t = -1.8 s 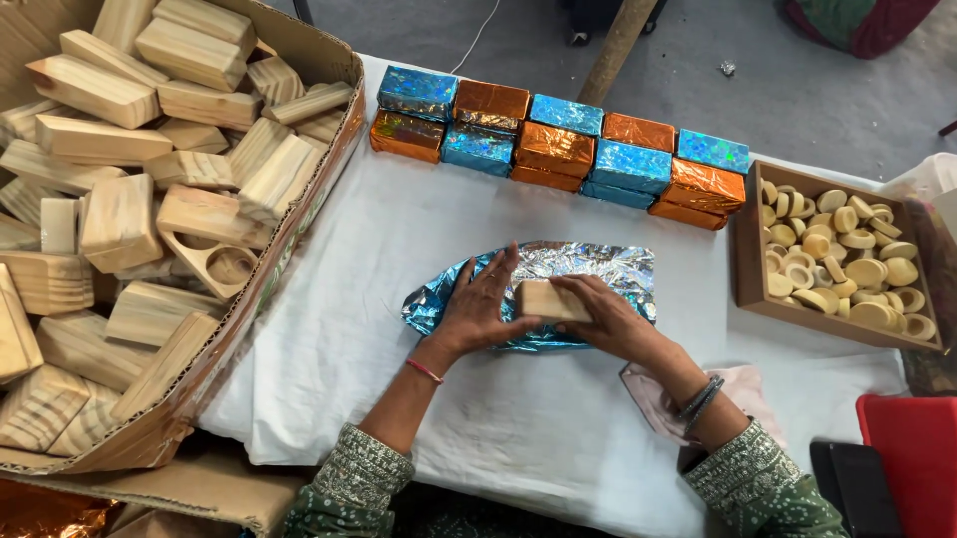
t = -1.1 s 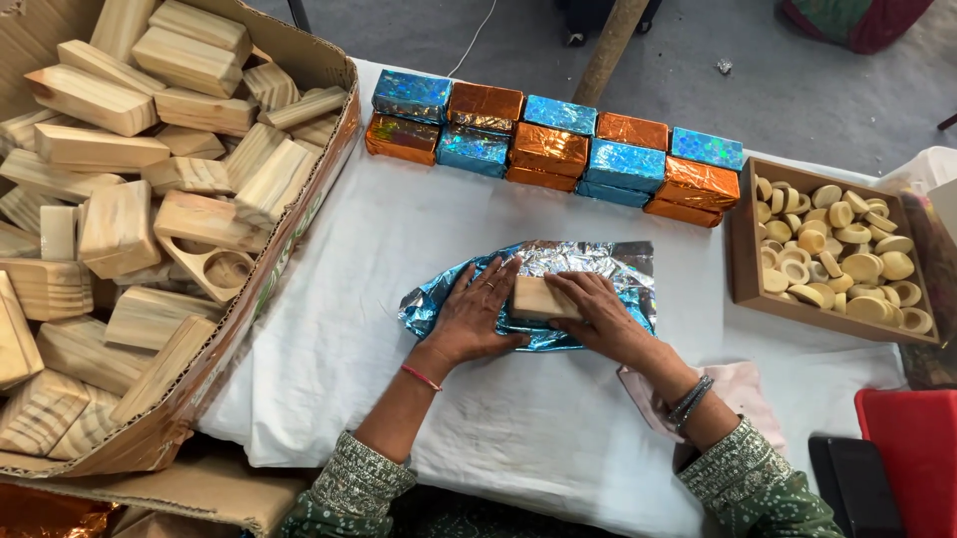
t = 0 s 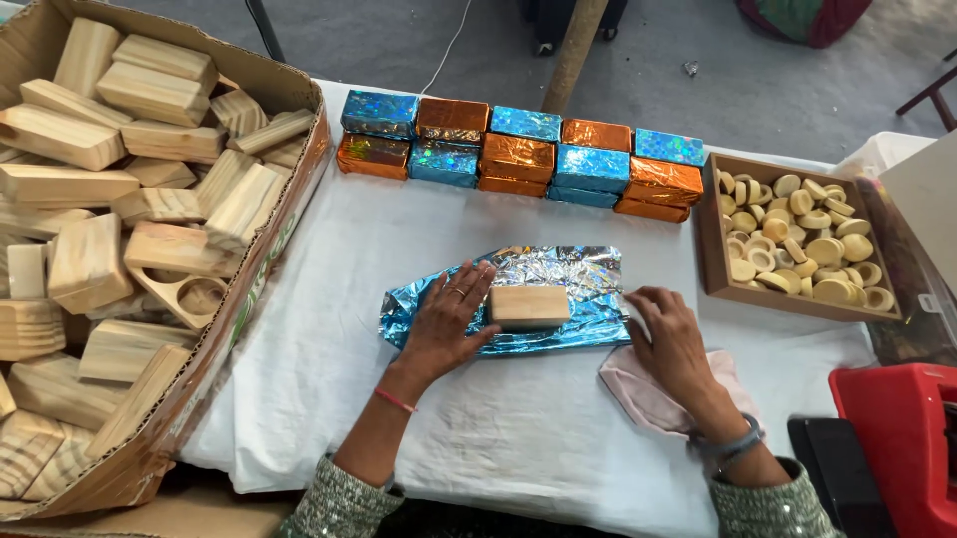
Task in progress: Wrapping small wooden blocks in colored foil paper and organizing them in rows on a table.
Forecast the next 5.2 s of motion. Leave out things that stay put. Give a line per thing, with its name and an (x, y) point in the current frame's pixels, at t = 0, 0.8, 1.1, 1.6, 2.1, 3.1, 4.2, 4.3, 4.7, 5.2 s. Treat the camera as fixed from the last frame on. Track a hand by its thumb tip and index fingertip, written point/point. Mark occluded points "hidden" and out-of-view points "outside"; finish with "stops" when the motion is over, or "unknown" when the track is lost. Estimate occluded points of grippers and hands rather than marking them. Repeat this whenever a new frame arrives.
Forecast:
rectangular wooden block: (528, 306) (528, 306) (536, 331) (529, 324) (537, 319) (530, 311) (532, 308) stops
blue and silver foil sheet: (508, 302) (512, 314) (511, 321) (507, 332) (509, 324) (514, 305) stops
left hand: (499, 333)/(492, 269) (469, 364)/(467, 359) (502, 393)/(506, 364) (500, 372)/(504, 369) (507, 345)/(504, 344) (472, 337)/(460, 328) (523, 329)/(513, 296) (526, 348)/(516, 298) (515, 334)/(518, 310) (512, 324)/(516, 307)
right hand: (626, 324)/(623, 297) (585, 366)/(586, 358) (572, 363)/(575, 338) (549, 347)/(537, 303) (559, 366)/(554, 311) (564, 315)/(568, 310) (554, 332)/(559, 326) (554, 330)/(563, 325) (553, 327)/(563, 322) (590, 312)/(593, 299)

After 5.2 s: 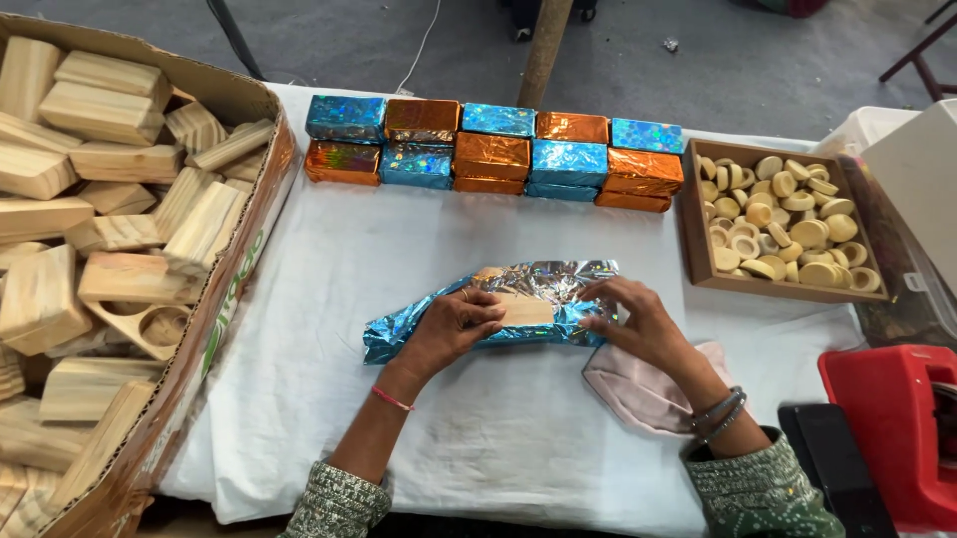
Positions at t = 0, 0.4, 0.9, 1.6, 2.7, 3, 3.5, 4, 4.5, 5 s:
left hand: (501, 330)/(504, 312) (503, 331)/(505, 315) (501, 331)/(504, 314) (392, 341)/(379, 346) (369, 337)/(357, 339) (368, 320)/(358, 330) (359, 337)/(351, 345) (530, 397)/(527, 356) (526, 377)/(517, 331) (524, 372)/(513, 329)
right hand: (580, 315)/(582, 301) (613, 323)/(612, 317) (512, 342)/(512, 294) (510, 332)/(512, 307) (518, 329)/(519, 302) (518, 326)/(519, 301) (518, 326)/(519, 302) (522, 329)/(525, 302) (547, 298)/(536, 254) (529, 294)/(521, 285)

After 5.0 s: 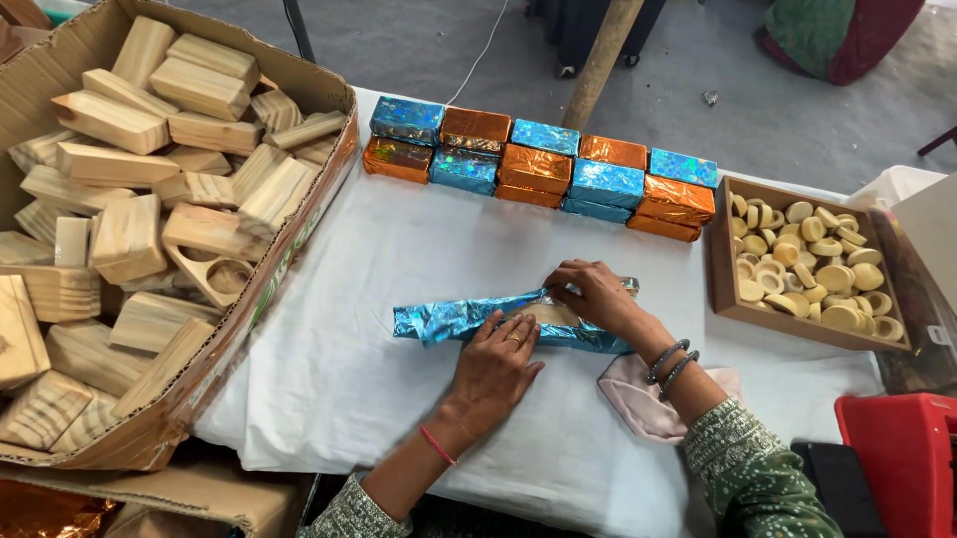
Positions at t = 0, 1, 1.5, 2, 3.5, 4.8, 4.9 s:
left hand: (540, 366)/(535, 324) (532, 360)/(535, 322) (534, 363)/(536, 325) (531, 354)/(533, 325) (519, 341)/(537, 320) (435, 315)/(444, 312) (428, 316)/(432, 305)
right hand: (553, 296)/(546, 286) (534, 309)/(531, 300) (538, 305)/(527, 274) (542, 321)/(532, 307) (557, 335)/(552, 301) (539, 323)/(532, 302) (540, 322)/(533, 302)

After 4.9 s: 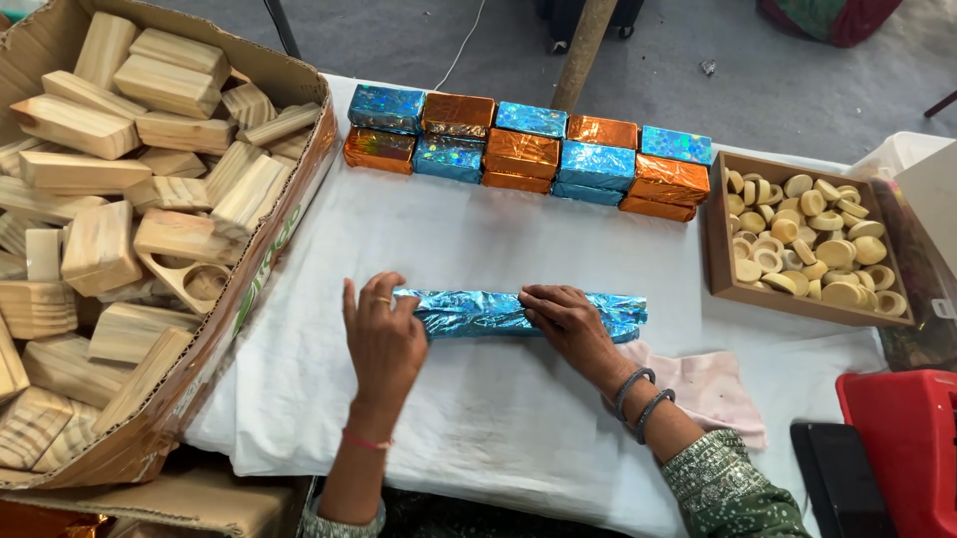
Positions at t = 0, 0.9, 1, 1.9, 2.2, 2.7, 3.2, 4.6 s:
rectangular wooden block: hidden hidden (534, 322) (542, 306) (541, 307) (542, 301) (530, 300) (531, 299)
left hand: (411, 313)/(415, 301) (507, 335)/(508, 302) (525, 334)/(511, 300) (524, 313)/(522, 302) (524, 330)/(523, 300) (519, 323)/(524, 297) (508, 331)/(503, 310) (505, 316)/(498, 315)
right hand: (527, 314)/(519, 294) (558, 334)/(560, 306) (558, 336)/(563, 320) (563, 332)/(566, 325) (561, 334)/(563, 327) (559, 333)/(562, 323) (555, 320)/(563, 312) (592, 308)/(617, 313)

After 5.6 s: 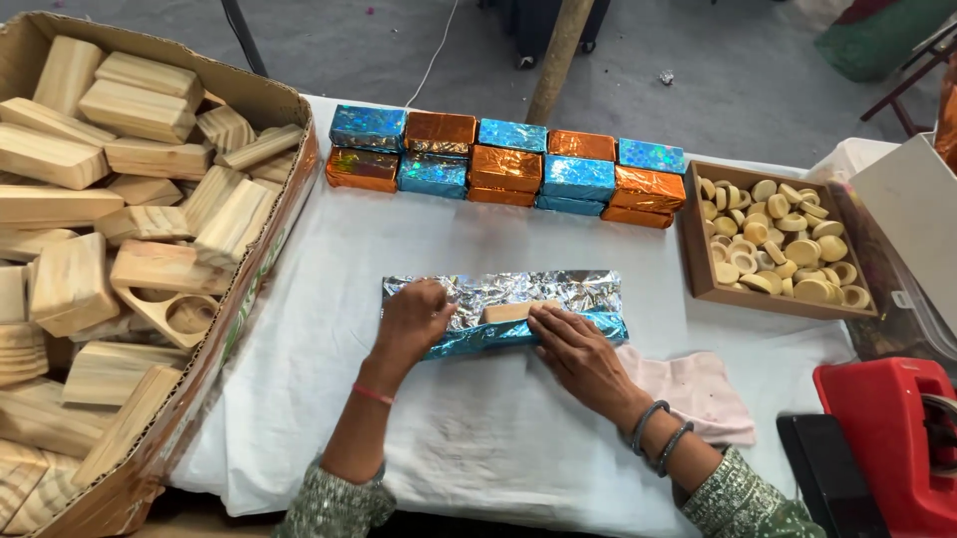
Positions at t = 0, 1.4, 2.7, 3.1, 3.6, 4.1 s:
left hand: (455, 307)/(443, 308) (458, 326)/(433, 332) (518, 326)/(516, 305) (521, 319)/(517, 298) (521, 318)/(517, 298) (521, 318)/(509, 291)
right hand: (538, 349)/(529, 316) (543, 349)/(529, 318) (549, 328)/(546, 303) (546, 317)/(547, 310) (533, 284)/(532, 250) (543, 304)/(540, 303)

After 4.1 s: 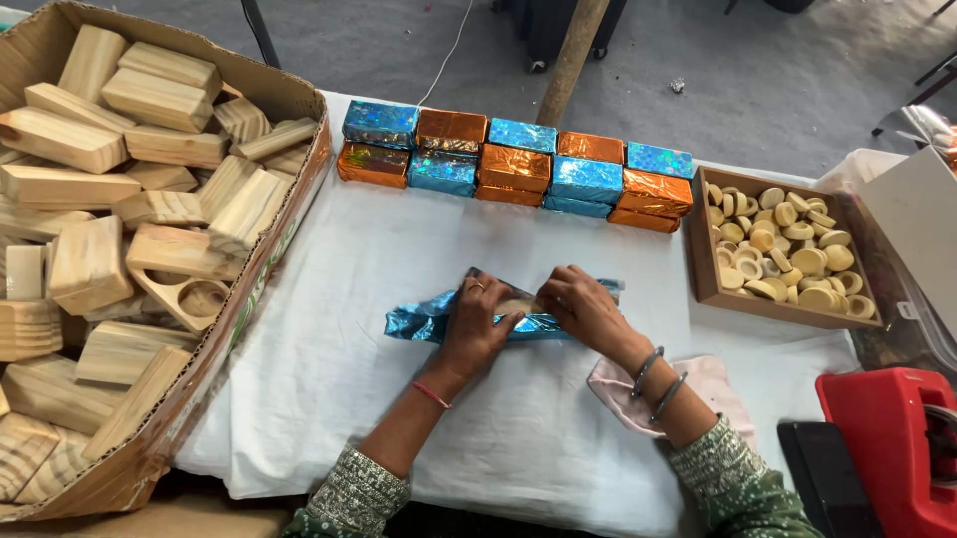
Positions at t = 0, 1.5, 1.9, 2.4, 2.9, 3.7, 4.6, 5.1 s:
left hand: (524, 316)/(513, 290) (523, 321)/(523, 312) (524, 319)/(522, 313) (523, 319)/(521, 314) (513, 314)/(510, 308) stops
right hand: (547, 304)/(544, 303) (565, 333)/(572, 302) (608, 334)/(602, 324) (611, 357)/(606, 343) (554, 346)/(555, 314) (583, 332)/(579, 323) (547, 324)/(552, 314) (541, 331)/(549, 294)

